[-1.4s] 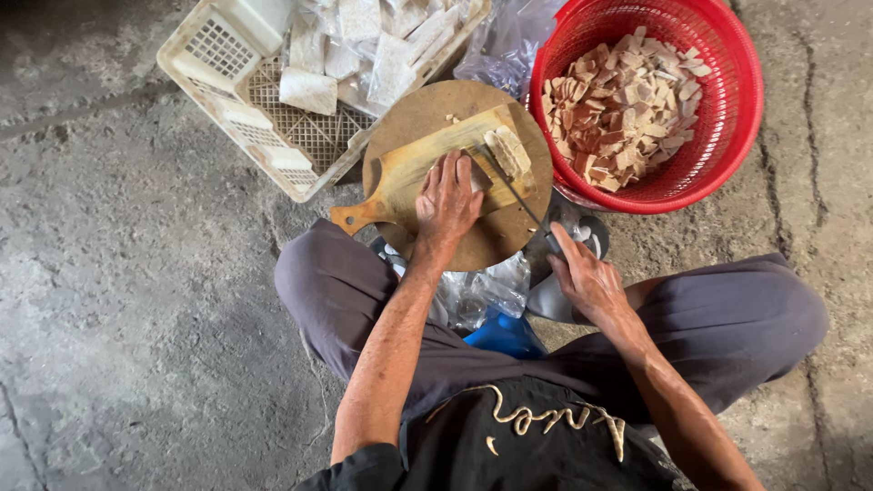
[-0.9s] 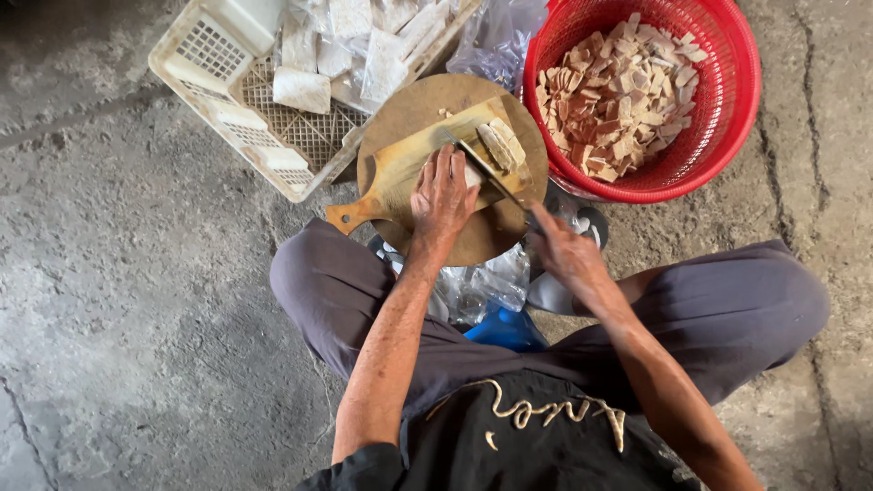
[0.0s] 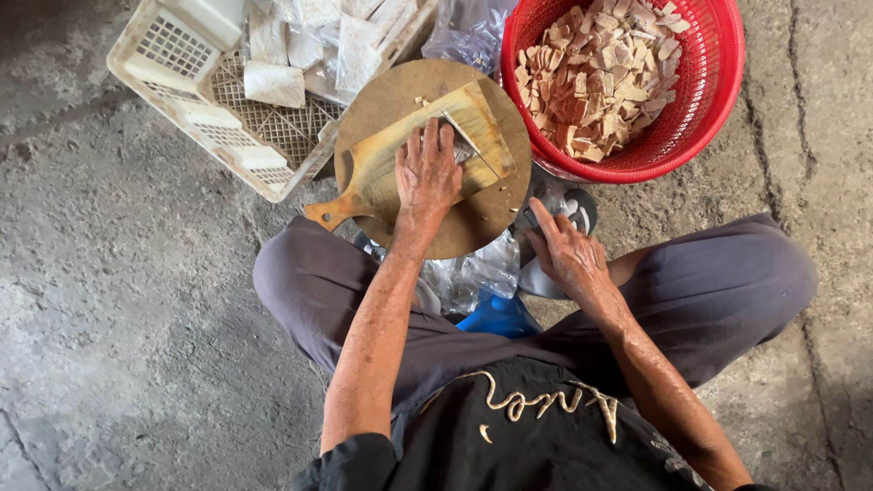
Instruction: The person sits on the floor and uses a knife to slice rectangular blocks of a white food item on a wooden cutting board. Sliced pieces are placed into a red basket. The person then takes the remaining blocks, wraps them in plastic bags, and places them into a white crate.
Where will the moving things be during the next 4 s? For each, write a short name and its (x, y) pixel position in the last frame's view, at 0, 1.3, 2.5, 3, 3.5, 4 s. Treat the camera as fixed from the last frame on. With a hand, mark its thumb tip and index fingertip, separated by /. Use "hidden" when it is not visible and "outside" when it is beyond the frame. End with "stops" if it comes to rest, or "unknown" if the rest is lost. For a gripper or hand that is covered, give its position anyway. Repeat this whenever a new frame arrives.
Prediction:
kitchen knife: (494, 169) (495, 172) (489, 177) (548, 129) (486, 174) (483, 174)
right hand: (532, 238)/(535, 200) (528, 233)/(532, 194) (529, 243)/(531, 200) (569, 202)/(573, 171) (527, 245)/(530, 204) (521, 233)/(520, 194)

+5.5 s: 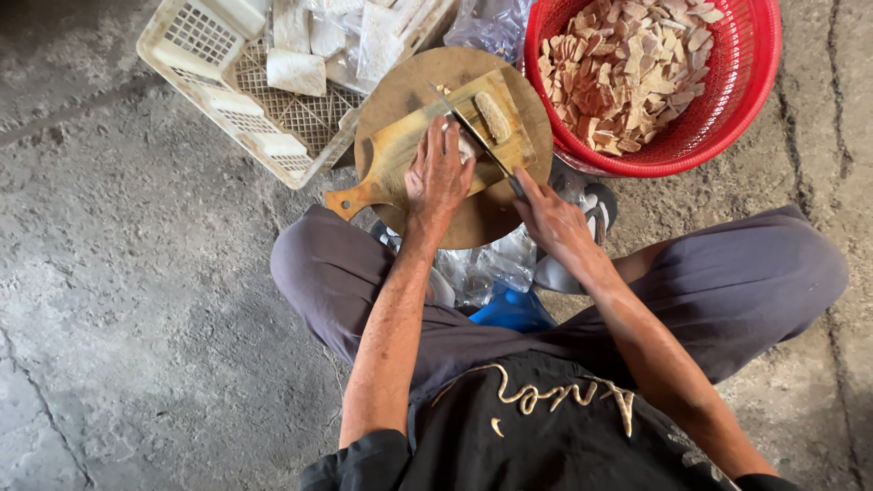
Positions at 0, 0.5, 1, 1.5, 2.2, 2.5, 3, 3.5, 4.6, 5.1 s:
kitchen knife: (483, 142) (500, 167) (513, 164) (497, 163) (579, 129) (516, 161) (500, 175) (504, 171) (502, 177) (484, 160)
right hand: (519, 207)/(521, 165) (543, 237)/(544, 197) (542, 224)/(547, 182) (538, 229)/(538, 191) (565, 210)/(565, 181) (553, 228)/(560, 189) (542, 241)/(545, 204) (538, 233)/(543, 191) (543, 241)/(546, 204) (517, 215)/(518, 177)

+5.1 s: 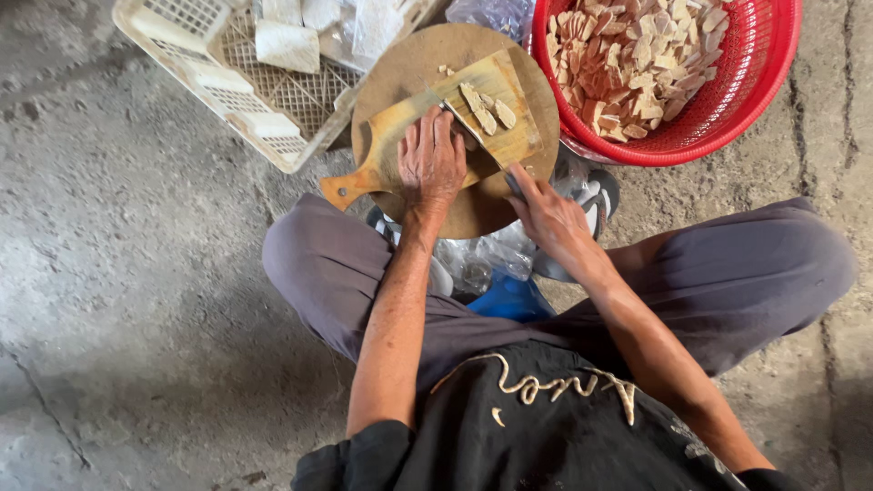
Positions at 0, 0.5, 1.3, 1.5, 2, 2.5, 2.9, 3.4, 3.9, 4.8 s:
kitchen knife: (483, 146) (502, 161) (505, 169) (514, 162) (485, 154) (503, 179) (494, 169) (478, 157) (497, 183) (525, 153)
left hand: (459, 136)/(449, 114) (451, 140)/(446, 110) (459, 133)/(451, 117) (455, 135)/(449, 114) (453, 138)/(445, 115) (457, 133)/(448, 121) (449, 135)/(445, 117) (450, 142)/(443, 120) (447, 134)/(445, 125) (418, 144)/(417, 138)
right hand: (515, 204)/(517, 165) (543, 230)/(549, 189) (550, 240)/(554, 199) (555, 239)/(563, 199) (525, 224)/(528, 184) (548, 257)/(553, 215) (535, 242)/(542, 203) (511, 223)/(518, 186) (535, 250)/(540, 213) (550, 217)/(561, 183)

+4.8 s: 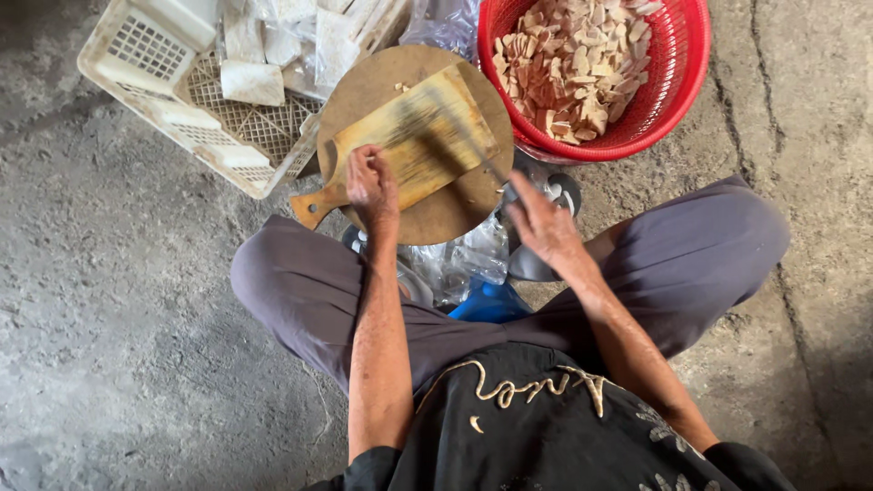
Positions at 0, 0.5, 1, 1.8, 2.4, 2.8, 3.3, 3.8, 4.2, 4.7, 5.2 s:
kitchen knife: (480, 150) (458, 136) (464, 138) (452, 166) (448, 141) (441, 159) (427, 150) (487, 152) (475, 141) (470, 159) (469, 156)
white tempeh block: (252, 83) (252, 83) (225, 69) (252, 89) (418, 143) (422, 138) (420, 140) (422, 145) (423, 134) (413, 139) (411, 138)
left hand: (378, 153)/(377, 147) (362, 133)/(342, 125) (255, 68)/(253, 67) (250, 91)/(238, 80) (390, 142)/(354, 134) (408, 160)/(395, 129) (410, 162)/(395, 129) (411, 184)/(452, 141) (427, 160)/(419, 103) stops
right hand: (512, 208)/(517, 175) (498, 204)/(501, 170) (499, 200)/(505, 168) (489, 222)/(494, 192) (491, 205)/(497, 169) (485, 219)/(484, 182) (471, 210)/(466, 173) (515, 215)/(523, 180) (505, 207)/(512, 170) (511, 231)/(515, 196) (504, 217)/(506, 179)

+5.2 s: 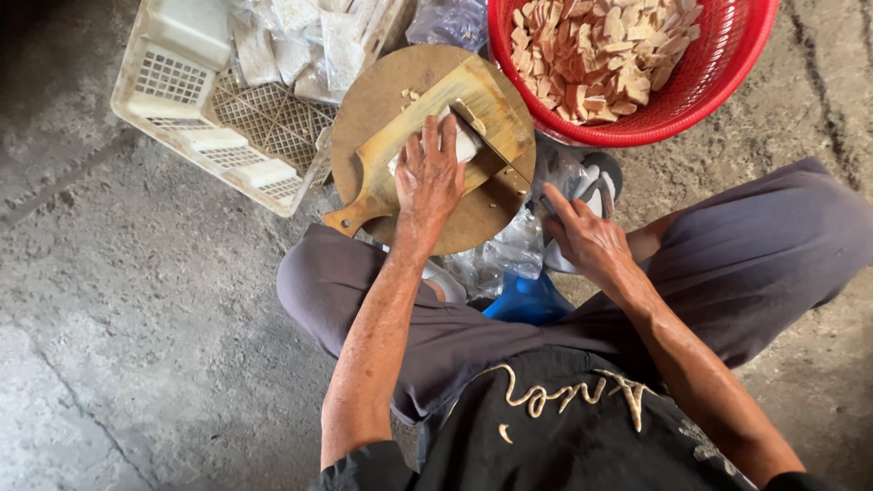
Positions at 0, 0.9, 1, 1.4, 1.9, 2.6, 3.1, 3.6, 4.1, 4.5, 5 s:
kitchen knife: (502, 161) (498, 163) (499, 163) (497, 157) (472, 140) (474, 144) (525, 128) (506, 158) (513, 152) (494, 148) (513, 153)
white tempeh block: (439, 147) (437, 146) (436, 148) (433, 150) (431, 148) (431, 148) (442, 141) (453, 142) stops
right hand: (546, 224)/(546, 182) (555, 230)/(555, 190) (551, 234)/(550, 194) (544, 221)/(540, 180) (521, 204)/(517, 163) (528, 213)/(525, 175) (568, 187)/(568, 150) (556, 224)/(555, 183) (558, 216)/(558, 174) (541, 213)/(537, 171) (561, 221)/(561, 179)

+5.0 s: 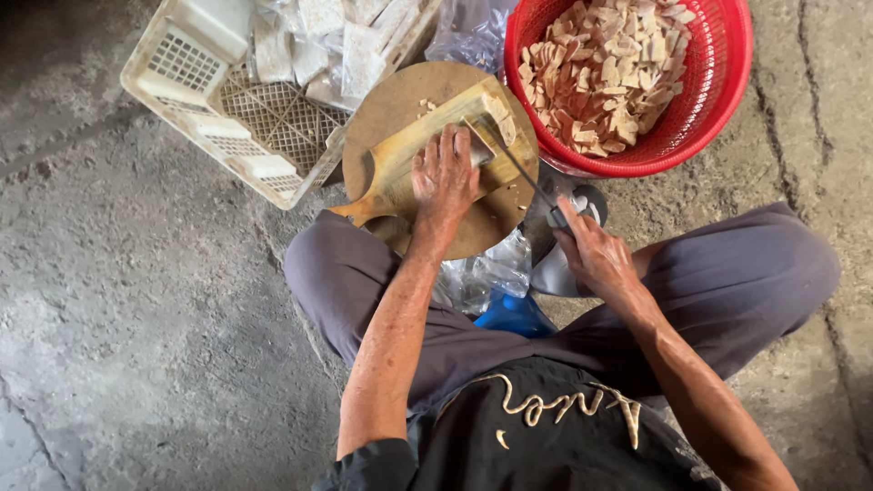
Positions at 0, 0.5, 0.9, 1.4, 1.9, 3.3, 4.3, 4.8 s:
kitchen knife: (520, 168) (502, 164) (514, 172) (490, 148) (506, 171) (518, 175) (503, 176) (485, 153)
right hand: (559, 237)/(562, 197) (545, 219)/(546, 182) (558, 241)/(563, 203) (522, 207)/(524, 168) (547, 239)/(550, 200) (558, 246)/(562, 206) (545, 242)/(549, 203) (523, 213)/(523, 175)

